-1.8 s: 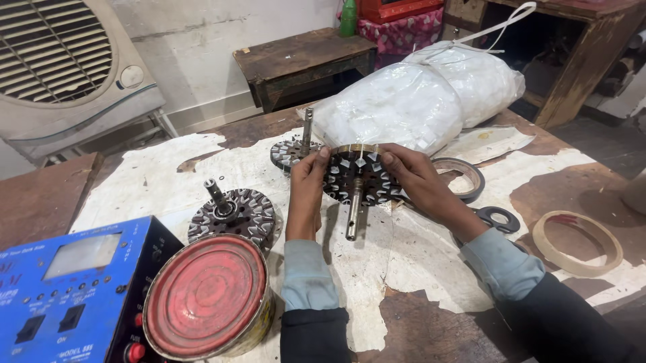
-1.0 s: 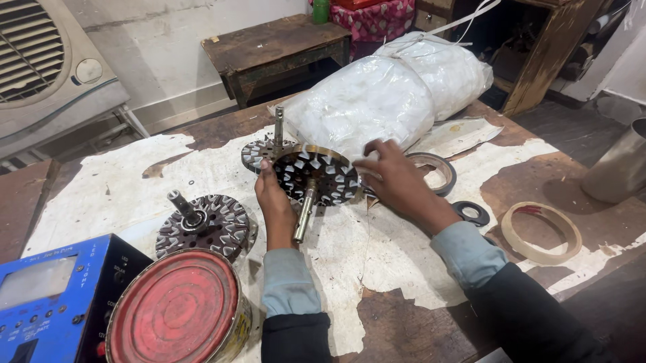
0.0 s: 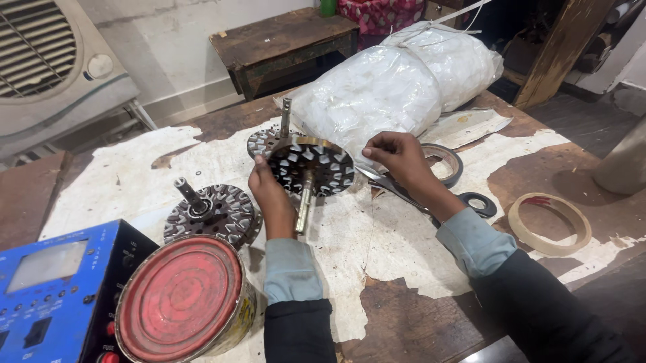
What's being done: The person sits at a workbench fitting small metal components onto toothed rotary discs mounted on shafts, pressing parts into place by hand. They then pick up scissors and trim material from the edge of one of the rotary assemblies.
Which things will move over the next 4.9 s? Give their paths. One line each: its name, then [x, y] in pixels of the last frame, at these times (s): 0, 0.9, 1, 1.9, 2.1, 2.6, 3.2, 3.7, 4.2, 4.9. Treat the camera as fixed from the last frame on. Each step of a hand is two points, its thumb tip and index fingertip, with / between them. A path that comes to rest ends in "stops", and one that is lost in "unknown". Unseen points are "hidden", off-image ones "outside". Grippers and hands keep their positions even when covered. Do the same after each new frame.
toothed stator disc on metal shaft: [311, 168] [287, 166] [287, 167] [286, 176] [289, 176] [313, 176] [334, 179] [332, 179] [329, 183] [335, 168]
left hand: [256, 152]/[276, 150] [256, 144]/[255, 155] [260, 144]/[259, 155] [231, 160]/[254, 168] [237, 156]/[260, 167] [277, 147]/[284, 166] [320, 149]/[321, 162] [333, 135]/[332, 134] [335, 183]/[323, 154] [348, 148]/[349, 139]
right hand: [365, 152]/[367, 155] [398, 113]/[391, 123] [390, 115]/[385, 125] [372, 171]/[358, 161] [366, 163]/[357, 159] [357, 166]/[365, 165] [364, 137]/[367, 142] [351, 140]/[352, 145] [440, 158]/[455, 156] [380, 118]/[380, 97]

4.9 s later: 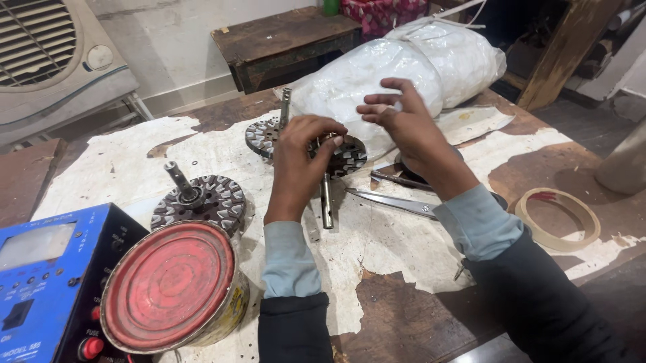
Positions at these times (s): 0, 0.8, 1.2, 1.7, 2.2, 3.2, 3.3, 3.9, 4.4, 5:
toothed stator disc on metal shaft: [327, 158] [327, 171] [327, 171] [327, 171] [327, 171] [327, 171] [327, 171] [327, 171] [324, 164] [330, 175]
small white insulation paper piece: hidden hidden [335, 109] [339, 109] [337, 112] [327, 123] [328, 124] [329, 123] [348, 110] [332, 130]
left hand: [342, 138]/[343, 130] [356, 130]/[350, 119] [332, 118]/[335, 105] [333, 111]/[332, 107] [329, 110]/[331, 101] [321, 117]/[324, 108] [322, 118]/[326, 109] [325, 122]/[331, 112] [333, 162]/[328, 142] [328, 131]/[318, 124]
right hand: [376, 111]/[377, 89] [345, 114]/[347, 71] [342, 117]/[338, 107] [344, 109]/[342, 97] [342, 112]/[338, 103] [334, 139]/[322, 110] [335, 138]/[324, 111] [336, 130]/[335, 114] [353, 104]/[350, 103] [336, 125]/[336, 117]

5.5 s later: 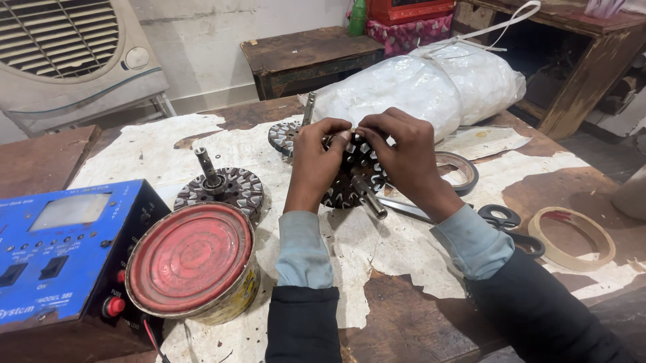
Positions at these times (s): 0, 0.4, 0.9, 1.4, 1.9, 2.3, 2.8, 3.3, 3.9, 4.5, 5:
left hand: [347, 133]/[348, 124] [343, 128]/[344, 126] [330, 129]/[333, 131] [327, 129]/[339, 129] [329, 129]/[339, 128] [327, 131]/[337, 128] [333, 130]/[343, 129] [354, 147]/[345, 131] [348, 141]/[343, 131] [353, 140]/[347, 130] [346, 141]/[343, 130]
right hand: [363, 130]/[363, 124] [360, 131]/[363, 126] [367, 129]/[367, 128] [356, 135]/[357, 134] [354, 135]/[354, 137] [354, 136]/[354, 139] [359, 134]/[359, 137] [361, 130]/[360, 137] [353, 135]/[354, 139] [358, 138]/[361, 132] [355, 142]/[358, 135]

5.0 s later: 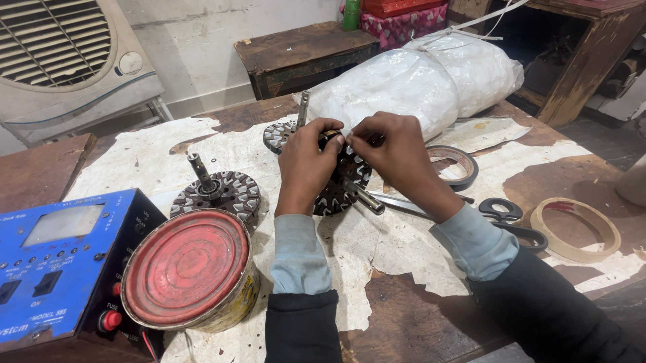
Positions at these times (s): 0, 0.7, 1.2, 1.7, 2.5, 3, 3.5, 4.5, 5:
left hand: [342, 138]/[338, 127] [339, 135]/[337, 129] [334, 130]/[328, 129] [341, 136]/[336, 127] [343, 130]/[345, 121] [345, 130]/[348, 121] [346, 128]/[352, 121] [335, 119]/[339, 129] [338, 118]/[338, 136]
right hand: [351, 139]/[353, 132] [359, 136]/[355, 130] [347, 143]/[340, 132] [353, 136]/[348, 128] [355, 133]/[353, 118] [358, 146]/[351, 125] [359, 142]/[359, 127] [360, 134]/[364, 137] [359, 135]/[361, 142]

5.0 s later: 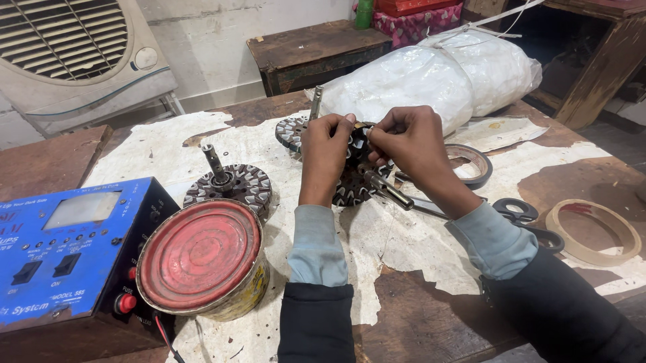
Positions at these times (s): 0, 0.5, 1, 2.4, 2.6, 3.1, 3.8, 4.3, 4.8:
small white insulation paper piece: [367, 134] [362, 144] [354, 143] [352, 143] [353, 143] [357, 142] [365, 128] stops
right hand: [372, 132]/[374, 138] [371, 132]/[375, 139] [364, 135]/[364, 127] [363, 133]/[362, 129] [366, 131]/[363, 128] [365, 130]/[365, 128] [371, 134]/[364, 120] [373, 131]/[369, 123] [370, 130]/[370, 124]

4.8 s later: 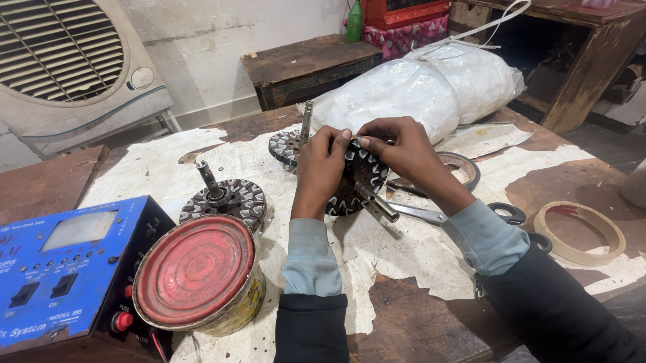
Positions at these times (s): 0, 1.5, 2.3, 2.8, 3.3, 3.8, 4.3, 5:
left hand: [347, 129]/[344, 144] [350, 130]/[353, 135] [351, 134]/[353, 130] [353, 133]/[358, 135] [346, 128]/[343, 142] [349, 129]/[345, 147] [339, 128]/[340, 132] [352, 137]/[348, 135]
right hand: [361, 141]/[361, 135] [365, 143]/[363, 138] [365, 143]/[365, 137] [366, 145]/[366, 138] [357, 148]/[357, 136] [358, 146]/[359, 137] [446, 159]/[449, 153] [445, 177]/[449, 170]

